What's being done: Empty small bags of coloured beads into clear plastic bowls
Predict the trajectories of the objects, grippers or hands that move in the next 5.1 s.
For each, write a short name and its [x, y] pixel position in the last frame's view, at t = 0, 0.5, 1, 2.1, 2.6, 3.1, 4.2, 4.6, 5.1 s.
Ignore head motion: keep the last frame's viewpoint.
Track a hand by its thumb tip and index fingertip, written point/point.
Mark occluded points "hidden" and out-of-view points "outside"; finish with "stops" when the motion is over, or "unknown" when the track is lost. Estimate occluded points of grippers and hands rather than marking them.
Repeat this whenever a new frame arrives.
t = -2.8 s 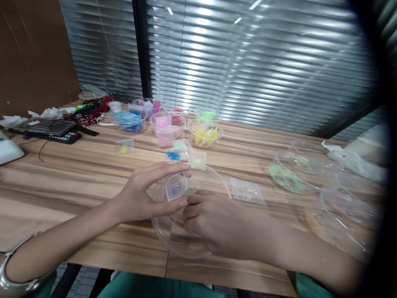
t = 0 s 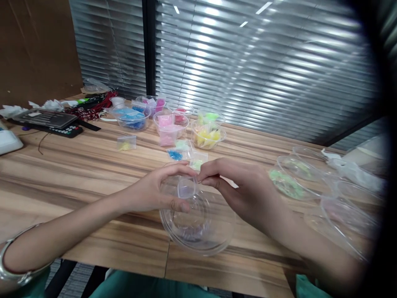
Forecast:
small clear zip bag of purple beads: [185, 188] [184, 191] [182, 193] [180, 190] [181, 187] [183, 186] [187, 198] [187, 203] [190, 193]
left hand: [191, 212]/[200, 176] [192, 210]/[200, 177] [195, 214]/[204, 179] [88, 186]/[92, 182] [179, 171]/[183, 176] [184, 166]/[186, 171] [181, 173]/[184, 184] [183, 185]/[181, 188] [187, 176]/[186, 183]
right hand: [210, 180]/[197, 185] [205, 192]/[185, 199] [196, 195]/[182, 204] [203, 185]/[180, 194] [195, 173]/[183, 176] [200, 171]/[192, 174] [224, 159]/[221, 157] [219, 163]/[213, 160] [216, 165]/[211, 164]

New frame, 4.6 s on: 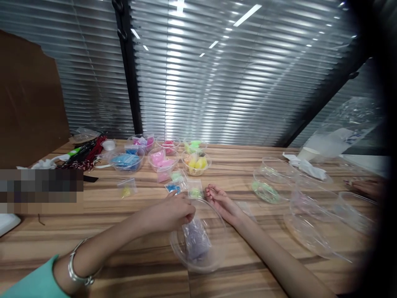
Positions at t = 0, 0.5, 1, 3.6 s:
small clear zip bag of purple beads: [196, 238] [198, 229] [201, 217] [195, 232]
left hand: [189, 220]/[188, 223] [191, 212]/[193, 220] [185, 210]/[189, 213] [203, 256]/[211, 253]

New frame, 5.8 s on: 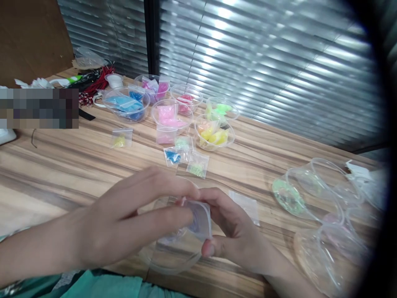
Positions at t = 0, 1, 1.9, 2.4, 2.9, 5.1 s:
small clear zip bag of purple beads: [197, 219] [198, 214] [211, 222] [208, 228] [210, 227] [201, 213]
left hand: [185, 209]/[200, 212] [181, 199]/[189, 207] [165, 189]/[168, 192] [165, 206]/[163, 209] [181, 190]/[179, 195] unknown
right hand: [198, 259]/[188, 198] [195, 237]/[191, 196] [210, 230]/[200, 198] [211, 234]/[196, 205] [209, 253]/[200, 205] [199, 223]/[198, 197]

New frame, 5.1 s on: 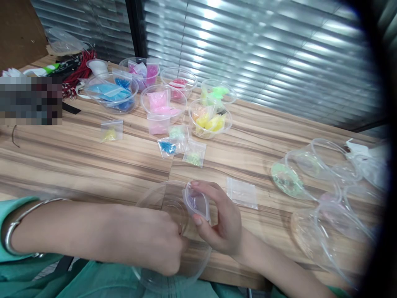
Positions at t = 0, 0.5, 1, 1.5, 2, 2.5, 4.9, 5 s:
small clear zip bag of purple beads: [197, 203] [194, 202] [189, 204] [189, 212] [185, 217] [183, 221] [183, 198] [184, 201]
right hand: [195, 213]/[192, 187] [193, 213]/[190, 186] [185, 215]/[184, 185] [177, 222]/[179, 189] [175, 227]/[178, 194] [176, 225]/[178, 192] [183, 208]/[178, 186] [182, 211]/[179, 189]

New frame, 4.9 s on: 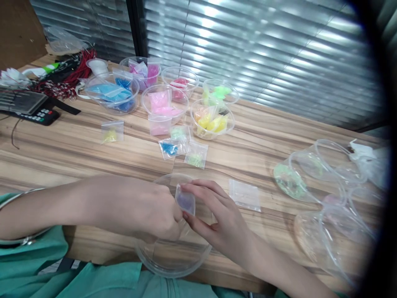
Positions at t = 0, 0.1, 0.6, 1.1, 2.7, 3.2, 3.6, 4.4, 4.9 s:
small clear zip bag of purple beads: [185, 201] [186, 204] [185, 215] hidden hidden [295, 246] [268, 224] [297, 227] [237, 197]
left hand: [164, 224]/[153, 232] [170, 226]/[159, 235] [185, 206]/[187, 218] [199, 213]/[182, 222] [183, 198]/[191, 210] unknown
right hand: [185, 211]/[181, 189] [184, 214]/[181, 192] [178, 225]/[181, 196] [179, 224]/[179, 194] unknown

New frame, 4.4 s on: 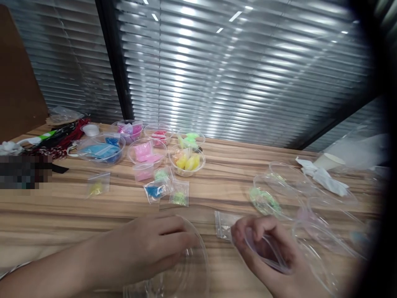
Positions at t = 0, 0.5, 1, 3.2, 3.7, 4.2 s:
small clear zip bag of purple beads: [264, 248] [201, 227] [181, 251] [183, 235] [182, 252] [181, 258]
left hand: [178, 247]/[190, 253] [169, 236]/[185, 228] [164, 236]/[178, 238] unknown
right hand: [237, 241]/[254, 245] [181, 220]/[200, 208] [153, 263]/[160, 212] [168, 235]/[165, 212] [160, 259]/[157, 226] [158, 267]/[153, 227]

